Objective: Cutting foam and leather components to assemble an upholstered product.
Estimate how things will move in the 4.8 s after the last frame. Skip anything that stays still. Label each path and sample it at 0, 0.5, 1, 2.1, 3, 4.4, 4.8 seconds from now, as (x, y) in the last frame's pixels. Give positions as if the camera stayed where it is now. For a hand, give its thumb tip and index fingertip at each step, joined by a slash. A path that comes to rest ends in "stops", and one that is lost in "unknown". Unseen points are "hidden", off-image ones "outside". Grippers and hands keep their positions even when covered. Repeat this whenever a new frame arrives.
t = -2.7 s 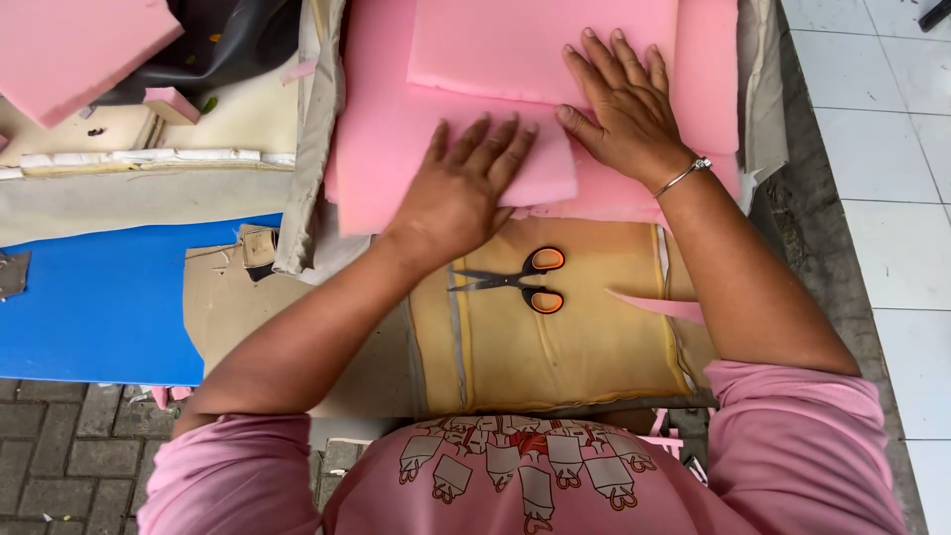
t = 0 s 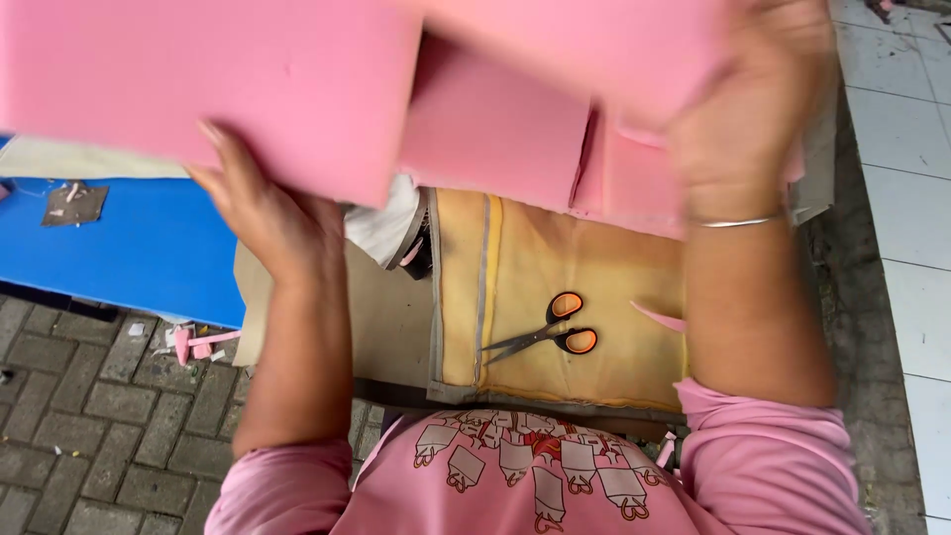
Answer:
pink foam sheet: (208, 82) (307, 235) (303, 208) stops
pink foam sheet: (594, 30) (300, 144) (321, 178) stops
black and orange scissors: (544, 333) (544, 333) (544, 333) (544, 333) (544, 333) (674, 306) (692, 297)
grey leather seat cover with yellow lining: (572, 238) (572, 238) (572, 238) (572, 238) (572, 238) (572, 238) (594, 234)
long pink foam strip: hidden (742, 279) (742, 279) (742, 279) (742, 279) (773, 324) (773, 326)
left hand: (207, 134)/(179, 157) (328, 299)/(345, 286) (363, 276)/(383, 243) (501, 223)/(543, 135) (408, 295)/(433, 226) (498, 388)/(540, 359) (478, 402)/(517, 368)
right hand: (705, 26)/(747, 10) (381, 166)/(406, 123) (422, 203)/(433, 155) (625, 241)/(663, 130) (543, 232)/(559, 129) (671, 323)/(676, 298) (695, 317)/(698, 291)

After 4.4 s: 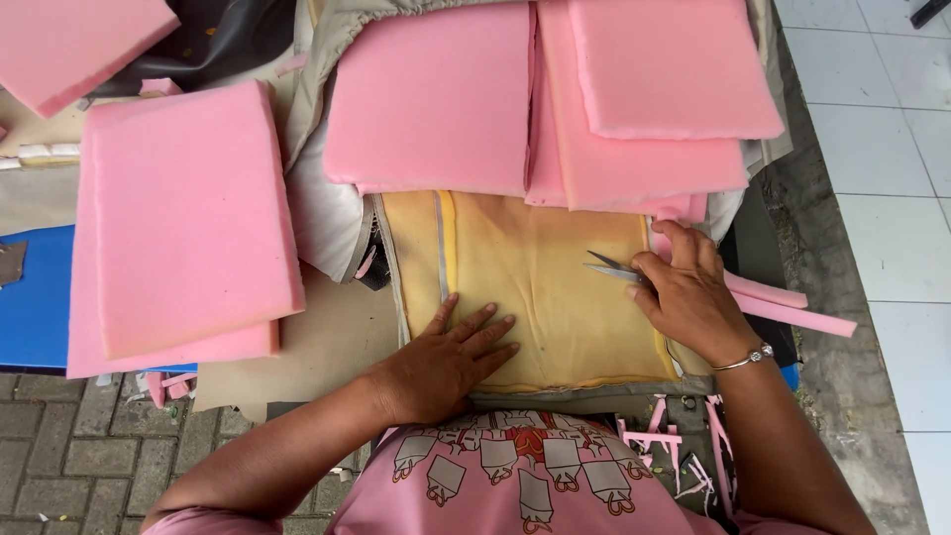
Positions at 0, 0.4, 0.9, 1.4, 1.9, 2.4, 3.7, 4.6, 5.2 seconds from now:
black and orange scissors: (636, 276) (654, 263) (772, 282) (703, 324) (634, 345) (559, 301) stops
grey leather seat cover with yellow lining: (542, 223) (534, 223) (539, 230) (545, 167) (548, 150) (552, 144) (522, 100) stops
long pink foam strip: (731, 281) (733, 282) (765, 233) (693, 287) (672, 330) (586, 274) stops
left hand: (471, 388)/(510, 352) (452, 406)/(488, 365) (442, 321)/(470, 289) (351, 135)/(382, 93) (360, 42)/outside (433, 107)/(468, 59) (373, 29)/(375, 42) (280, 179)/(280, 168) (279, 159)/(273, 118)
right hand: (635, 294)/(637, 268) (658, 283)/(658, 257) (765, 247)/(781, 216) (682, 301)/(671, 264) (632, 357)/(614, 348) (585, 196)/(665, 97) (532, 65)/(544, 57) (547, 60)/(556, 54) (545, 61)/(551, 55)

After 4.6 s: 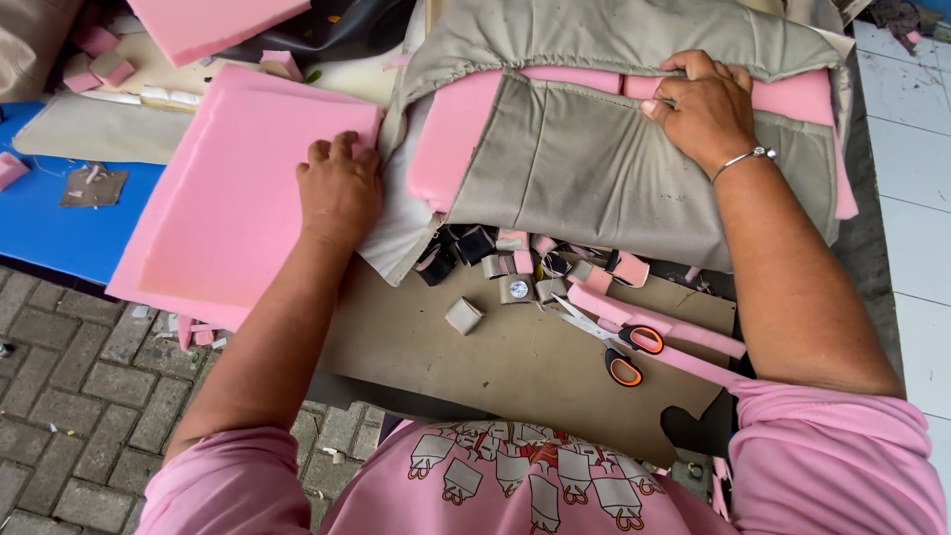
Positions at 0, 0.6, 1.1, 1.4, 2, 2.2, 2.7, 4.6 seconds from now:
grey leather seat cover with yellow lining: (624, 141) (619, 142) (626, 140) (627, 135) (640, 133) (643, 133) (636, 138) (694, 65)
left hand: (373, 167)/(373, 157) (379, 150)/(381, 112) (438, 74)/(422, 64) (531, 133)/(529, 95) (532, 150)/(539, 58) (531, 146)/(526, 46) (467, 177)/(432, 124) unknown
right hand: (645, 108)/(654, 104) (642, 108)/(649, 103) (637, 111)/(648, 107) (643, 115)/(659, 86) (578, 113)/(561, 58) (526, 116)/(531, 61) (529, 131)/(521, 97) (876, 136)/(863, 99)

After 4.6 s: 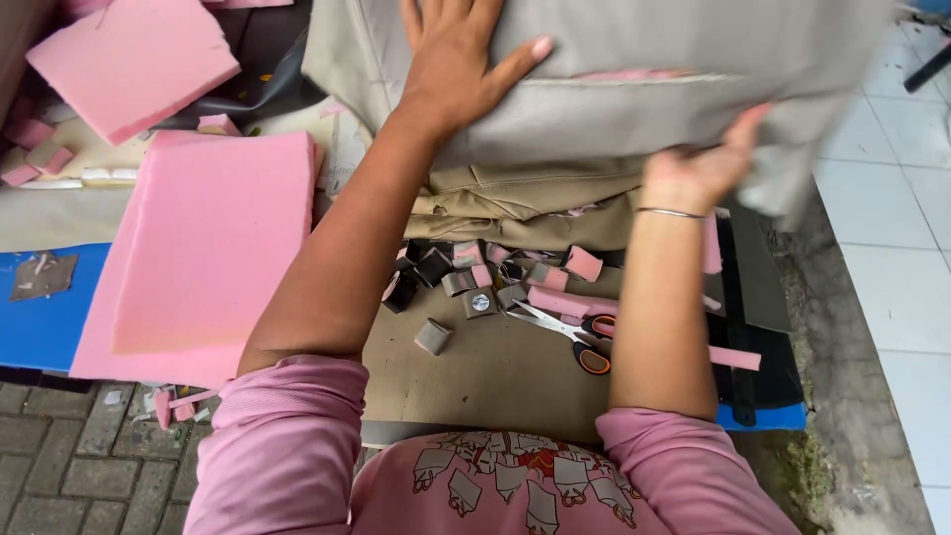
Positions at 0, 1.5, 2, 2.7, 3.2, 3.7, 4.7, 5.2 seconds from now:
grey leather seat cover with yellow lining: (594, 67) (549, 92) (548, 92) (544, 88) (539, 75) (530, 95) (550, 81) (593, 37)
right hand: (763, 105)/(747, 75) (723, 208)/(725, 204) (694, 174)/(707, 159) (741, 131)/(791, 124) (621, 19)/outside (604, 66)/(634, 34) (486, 192)/(493, 96) outside

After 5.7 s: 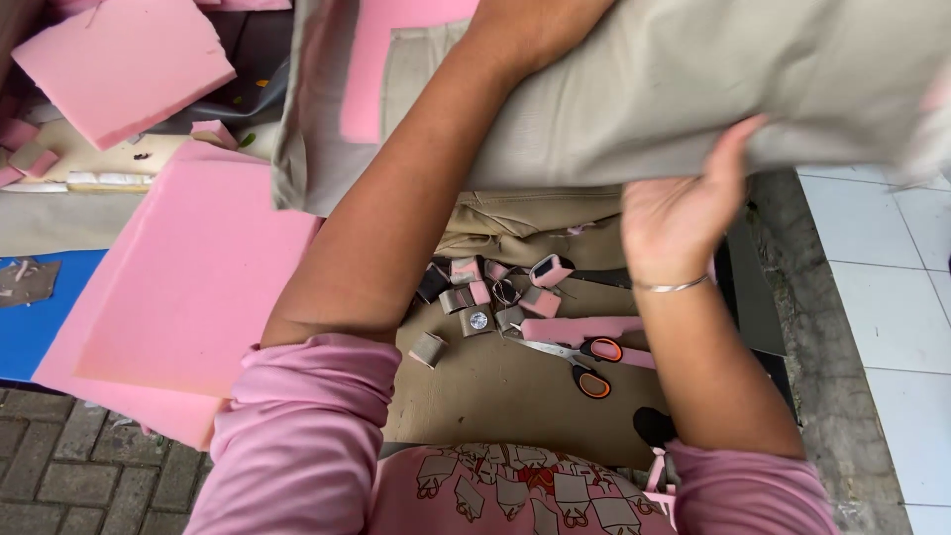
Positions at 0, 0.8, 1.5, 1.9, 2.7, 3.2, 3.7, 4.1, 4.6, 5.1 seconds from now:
pink foam sheet: (386, 59) (386, 59) (386, 59) (386, 59) (465, 122) (472, 72) (531, 211) (507, 264) (474, 248) (308, 139)
stack of pink foam sheets: hidden (645, 115) (637, 119) (636, 119) (626, 125) (734, 142) (767, 149) (559, 190) (496, 200) (215, 120)
grey leather seat cover with yellow lining: (609, 89) (540, 223) stops
left hand: outside (556, 213)/(564, 190) (571, 127)/(543, 121) (547, 217)/(538, 140) (491, 202)/(479, 139) (475, 150)/(462, 81) (552, 331)/(580, 272) (430, 155)/(425, 158) (399, 155)/(432, 136) outside
right hand: (755, 124)/(728, 74) (734, 112)/(754, 107) (697, 126)/(708, 134) (676, 135)/(698, 154) (682, 123)/(675, 120) (766, 155)/(753, 163) (765, 191)/(746, 185) (628, 237)/(648, 200) (624, 210)/(599, 172) (336, 154)/(338, 97)

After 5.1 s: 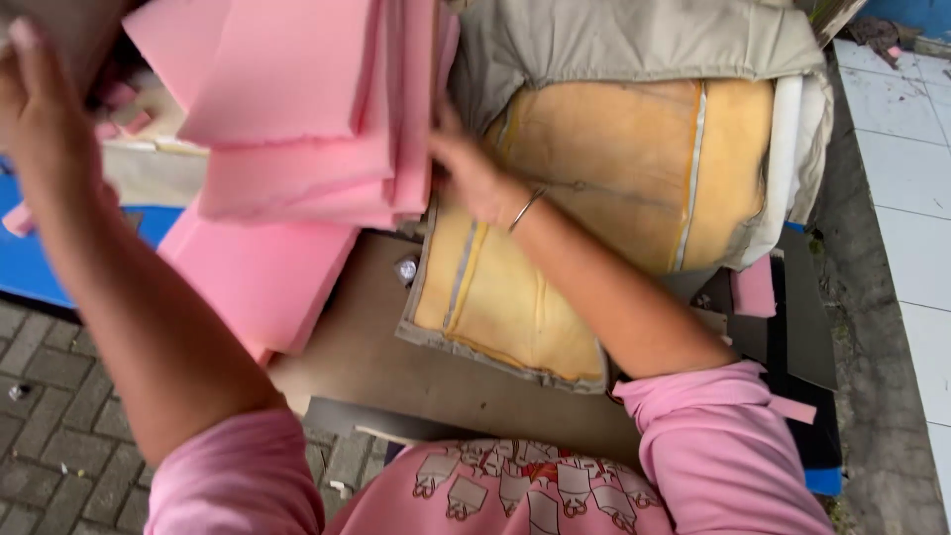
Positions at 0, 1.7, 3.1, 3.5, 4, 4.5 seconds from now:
pink foam sheet: (379, 119) (368, 177) stops
stack of pink foam sheets: (305, 89) (310, 127) stops
black and orange scissors: hidden (607, 357) (614, 354) (674, 344) (590, 208) (576, 218)
grey leather seat cover with yellow lining: (617, 178) (605, 135) (614, 152) stops
small pink foam and leather piece: hidden (597, 279) (557, 202) (545, 191) (540, 182) (545, 188)
left hand: (25, 25)/(55, 20) (438, 215)/(422, 167) (555, 205)/(560, 194) (544, 193)/(546, 181) (537, 183)/(534, 165) (540, 191)/(541, 170)
right hand: (405, 134)/(411, 82) (606, 138)/(619, 96) (631, 383)/(630, 348) (698, 375)/(659, 322) (594, 239)/(597, 208) (582, 248)/(582, 218)

